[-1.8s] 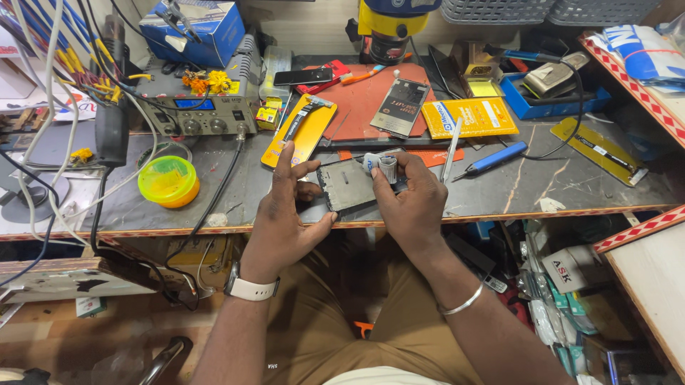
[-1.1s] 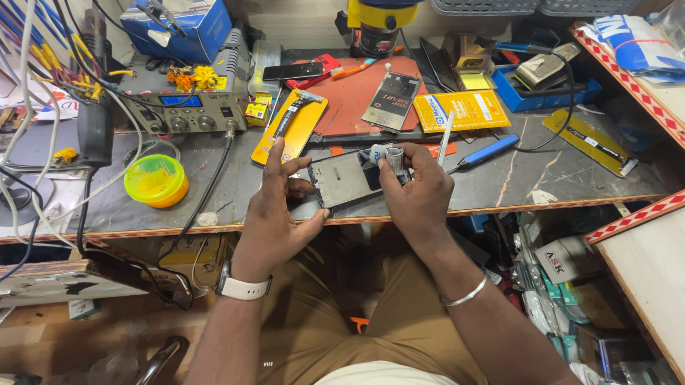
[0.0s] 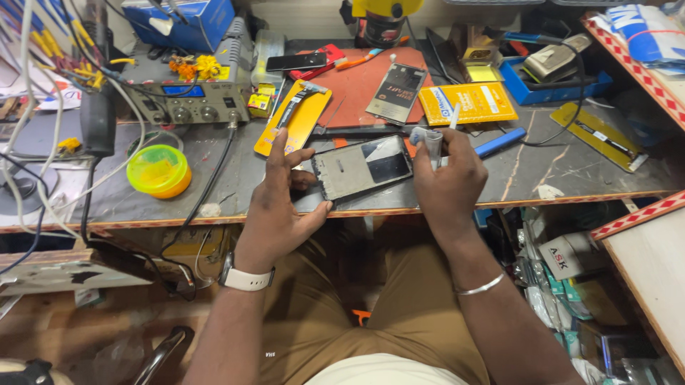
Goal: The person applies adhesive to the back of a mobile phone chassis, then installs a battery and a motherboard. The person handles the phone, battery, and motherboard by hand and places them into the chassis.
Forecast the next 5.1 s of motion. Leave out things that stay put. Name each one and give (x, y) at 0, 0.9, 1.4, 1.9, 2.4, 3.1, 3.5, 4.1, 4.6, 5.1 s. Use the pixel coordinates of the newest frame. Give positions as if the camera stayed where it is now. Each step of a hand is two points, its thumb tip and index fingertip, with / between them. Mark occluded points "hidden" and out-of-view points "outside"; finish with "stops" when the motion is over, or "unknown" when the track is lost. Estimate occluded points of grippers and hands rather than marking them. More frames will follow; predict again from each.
gray phone chassis: (362, 169) (363, 163) (376, 173) stops
crumpled adhesive tube: (427, 142) (358, 177) (514, 141) (493, 154) (488, 163) (488, 162) (484, 165) stops
tiny black phone part: hidden hidden hidden hidden hidden hidden hidden (336, 202) (351, 198) (381, 182)
left hand: (328, 204)/(278, 128) (329, 204)/(282, 127) (334, 215)/(306, 135) (349, 214)/(323, 145) (368, 204)/(334, 146) (239, 195)/(234, 192) (236, 195)/(229, 185) (317, 203)/(318, 200) (338, 196)/(341, 192) (369, 185)/(347, 143)
right hand: (422, 141)/(437, 133) (358, 183)/(367, 165) (515, 139)/(528, 122) (505, 140)/(503, 131) (492, 143)/(507, 141) (501, 145)/(517, 145) (500, 148)/(514, 141) (350, 211)/(352, 196) (363, 200)/(365, 196) (423, 164)/(428, 161)

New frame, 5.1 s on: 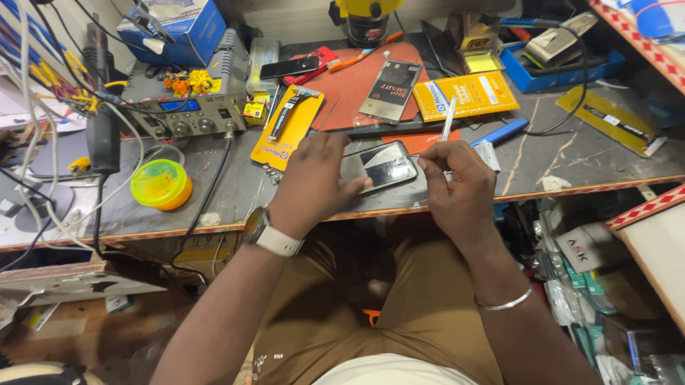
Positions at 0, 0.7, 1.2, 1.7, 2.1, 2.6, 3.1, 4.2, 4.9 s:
gray phone chassis: (370, 168) (364, 181) (354, 198) (353, 200) (354, 200) (354, 201) (354, 197) (367, 214) (367, 219)
tiny black phone part: (379, 181) (420, 157) (393, 155) (393, 155) (396, 155) (396, 156) (383, 146) (367, 160) hidden
left hand: (369, 184)/(345, 144) (367, 179)/(365, 162) (353, 196)/(347, 153) (351, 198)/(344, 154) (351, 197)/(342, 153) (350, 199)/(342, 153) (350, 199)/(344, 135) (362, 171)/(360, 162) (362, 183)/(343, 142)
right hand: (423, 161)/(427, 158) (422, 162)/(432, 155) (398, 156)/(405, 149) (399, 158)/(403, 149) (404, 157)/(406, 151) (403, 158)/(406, 152) (389, 154)/(395, 145) (378, 167)/(376, 158) (380, 165)/(379, 151)

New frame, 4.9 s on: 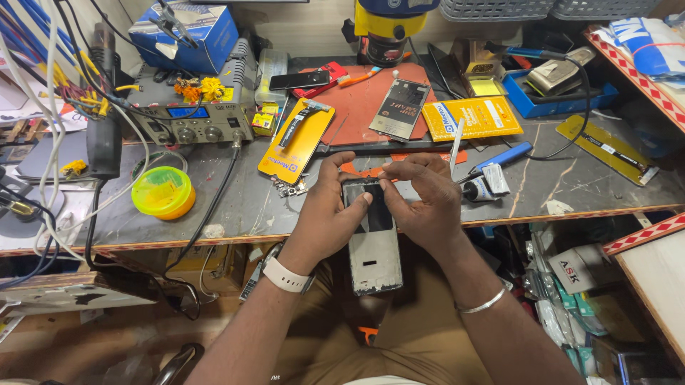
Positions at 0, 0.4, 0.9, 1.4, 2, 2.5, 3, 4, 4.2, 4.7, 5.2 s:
gray phone chassis: (374, 236) (373, 238) (371, 239) (370, 241) (370, 240) (367, 244) stops
left hand: (367, 199)/(348, 157) (368, 199)/(354, 159) (364, 192)/(356, 160) (359, 185)/(352, 161) (356, 186)/(349, 163) (355, 189)/(346, 163) (355, 190)/(346, 163) (357, 192)/(348, 162) (355, 192)/(347, 162) (360, 194)/(348, 162) (361, 201)/(348, 163)
right hand: (386, 182)/(387, 168) (382, 183)/(381, 169) (380, 184)/(379, 170) (378, 186)/(376, 173) (375, 191)/(375, 179) (374, 190)/(371, 183) (373, 190)/(370, 183) (374, 195)/(376, 188) (373, 197)/(373, 190) (371, 197)/(372, 184) (373, 199)/(373, 183)

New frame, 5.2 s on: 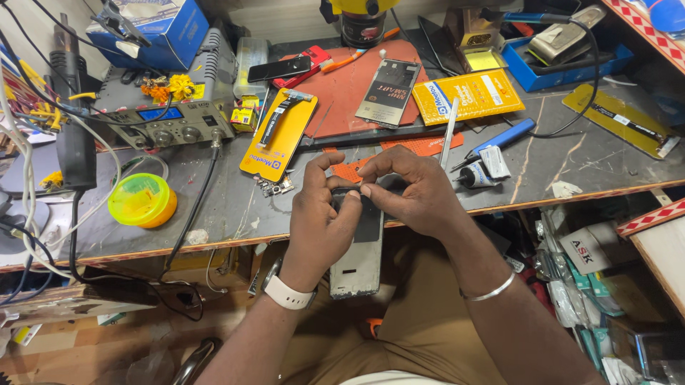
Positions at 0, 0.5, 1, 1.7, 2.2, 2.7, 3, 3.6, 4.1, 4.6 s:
gray phone chassis: (361, 244) (363, 243) (365, 243) (361, 243) (370, 217) (387, 204) (391, 207) (382, 203) (366, 172) (330, 157)
replacement phone screen with yellow backing: (278, 134) (278, 134) (278, 134) (278, 134) (278, 134) (278, 134) (290, 143) (272, 125) (500, 128) (469, 132)
left hand: (355, 195)/(338, 156) (354, 198)/(340, 163) (356, 196)/(343, 164) (349, 193)/(337, 159) (351, 172)/(324, 146) (373, 188)/(342, 146) (380, 181)/(347, 145) (372, 181)/(347, 143) (339, 149)/(331, 143) (304, 134)/(308, 125)
right hand: (367, 192)/(367, 175) (366, 194)/(366, 176) (369, 195)/(367, 178) (373, 198)/(363, 172) (376, 195)/(377, 128) (364, 124)/(340, 88) (335, 134)/(284, 116) (327, 142)/(279, 96) (538, 114)/(489, 121) (570, 119)/(469, 107)

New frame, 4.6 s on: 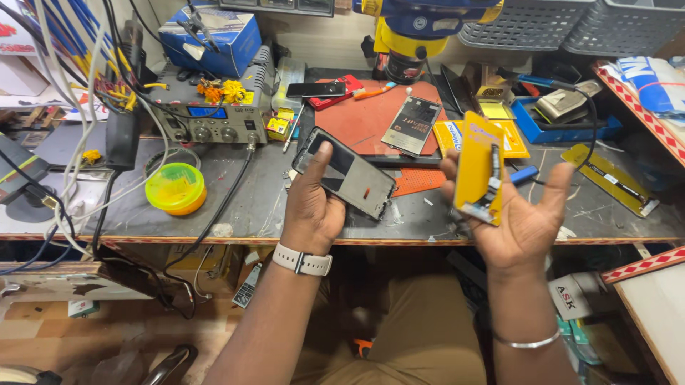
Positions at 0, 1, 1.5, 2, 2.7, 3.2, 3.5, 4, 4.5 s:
gray phone chassis: (346, 173) (350, 186) (354, 186) (365, 185) (361, 188) (361, 188) (361, 184) (372, 186) (363, 184)
replacement phone screen with yellow backing: (479, 168) (405, 189) (385, 172) (401, 157) (373, 170) (371, 171) (375, 168) (387, 162) (374, 172)
left hand: (326, 149)/(329, 142) (282, 155)/(328, 143) (285, 155)/(328, 141) (296, 168)/(328, 145) (299, 171)/(332, 149) (310, 167)/(340, 145) (318, 174)/(338, 145) (318, 173)/(339, 145) (326, 177)/(342, 146)
right hand: (565, 170)/(477, 148) (405, 222)/(441, 141) (396, 207)/(423, 124) (414, 190)/(442, 104) (391, 212)/(417, 114) (388, 212)/(416, 113) (394, 211)/(423, 109) (409, 202)/(432, 107) (396, 211)/(419, 111)

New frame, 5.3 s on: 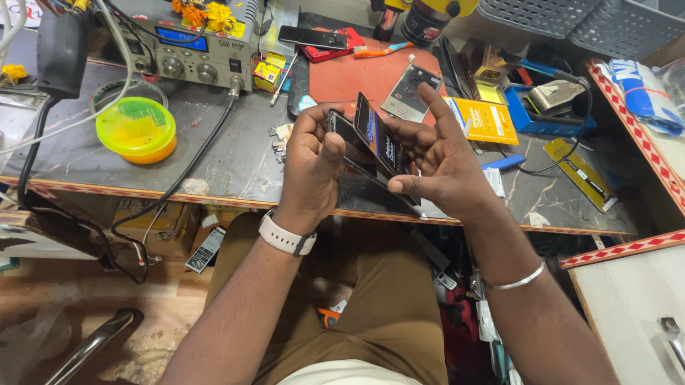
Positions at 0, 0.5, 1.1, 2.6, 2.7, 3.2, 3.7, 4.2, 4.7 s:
gray phone chassis: (361, 156) (361, 156) (338, 134) hidden hidden hidden hidden hidden (371, 138)
replacement phone screen with yellow backing: (382, 143) (380, 144) (379, 163) (394, 165) (396, 165) (380, 141) (380, 138) (382, 135) (371, 143)
left hand: (331, 142)/(341, 112) (329, 139)/(343, 109) (336, 150)/(341, 112) (372, 149)/(374, 131) (372, 149)/(376, 132) (340, 127)/(345, 112) (330, 127)/(343, 126) (337, 129)/(344, 128) (319, 108)/(328, 111)
right hand: (394, 187)/(424, 83) (391, 187)/(417, 83) (384, 203)/(390, 110) (409, 150)/(408, 145) (408, 150)/(408, 145) (430, 179)/(422, 164) (423, 169)/(417, 164) (423, 165)/(416, 158) (414, 172)/(427, 160)

